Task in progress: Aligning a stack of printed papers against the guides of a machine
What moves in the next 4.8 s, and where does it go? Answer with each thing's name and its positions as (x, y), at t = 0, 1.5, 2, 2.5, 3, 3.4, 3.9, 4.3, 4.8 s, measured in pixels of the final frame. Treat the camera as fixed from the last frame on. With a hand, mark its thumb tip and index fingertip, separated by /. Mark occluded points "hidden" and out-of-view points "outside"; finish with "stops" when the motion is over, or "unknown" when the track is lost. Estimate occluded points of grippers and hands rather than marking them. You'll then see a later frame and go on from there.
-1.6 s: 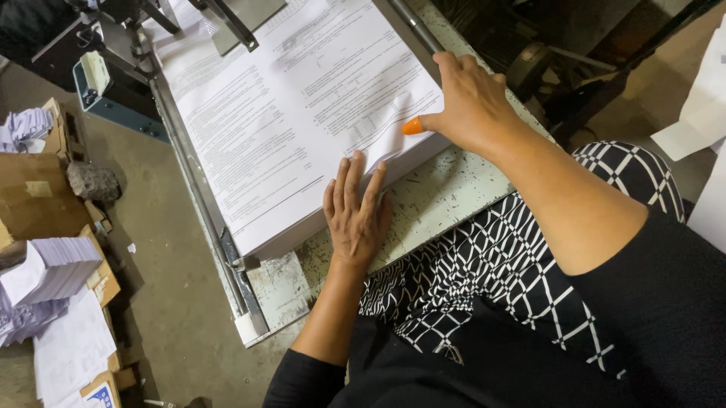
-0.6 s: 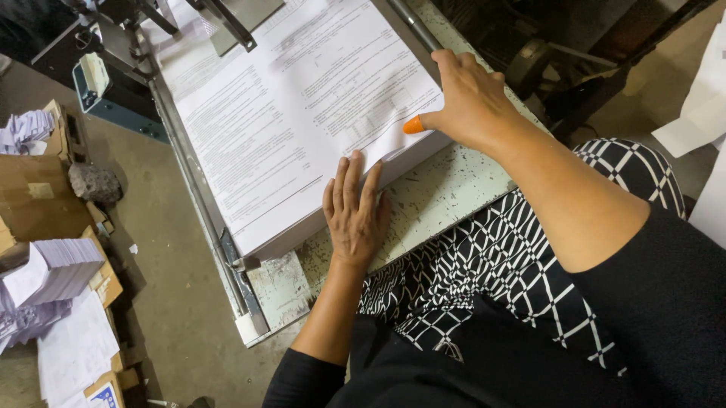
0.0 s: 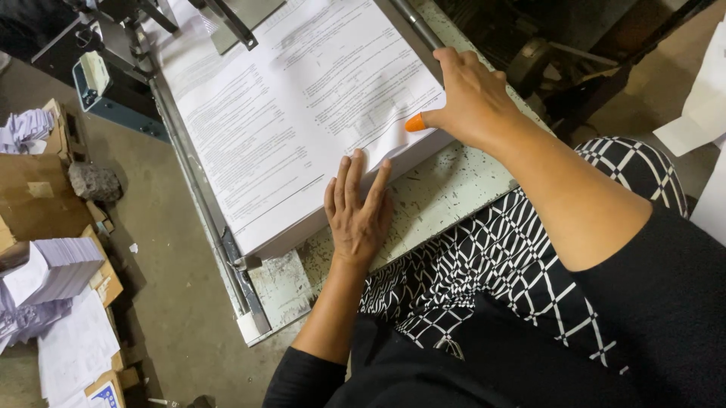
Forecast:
right hand: (412, 128)/(438, 52) (408, 127)/(436, 52) (407, 126)/(435, 55) (403, 129)/(439, 57) (391, 127)/(446, 71) (409, 126)/(440, 54) (405, 129)/(440, 55) (410, 129)/(439, 53) (411, 128)/(439, 50)

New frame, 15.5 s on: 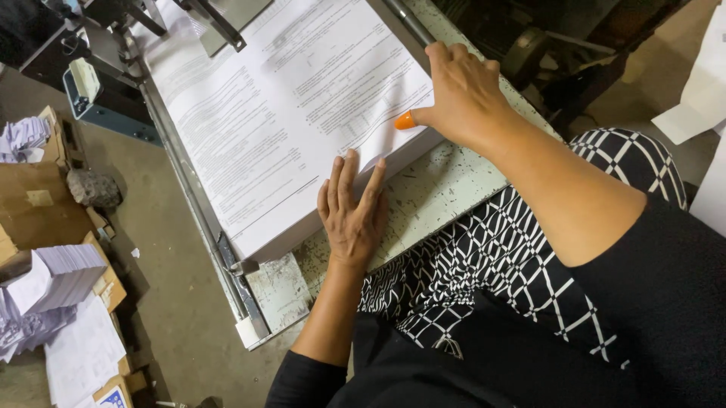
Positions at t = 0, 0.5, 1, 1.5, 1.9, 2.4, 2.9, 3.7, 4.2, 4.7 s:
stack of printed paper sheets: (295, 120) (294, 120) (295, 118) (295, 119) (289, 119) (283, 110) (281, 109) (288, 113) (289, 116) (291, 118)
left hand: (376, 185)/(379, 163) (379, 188)/(374, 162) (373, 185)/(376, 162) (377, 186)/(372, 161) (379, 189)/(375, 165) (372, 189)/(366, 163) (365, 190)/(366, 170) (364, 191)/(372, 166) stops

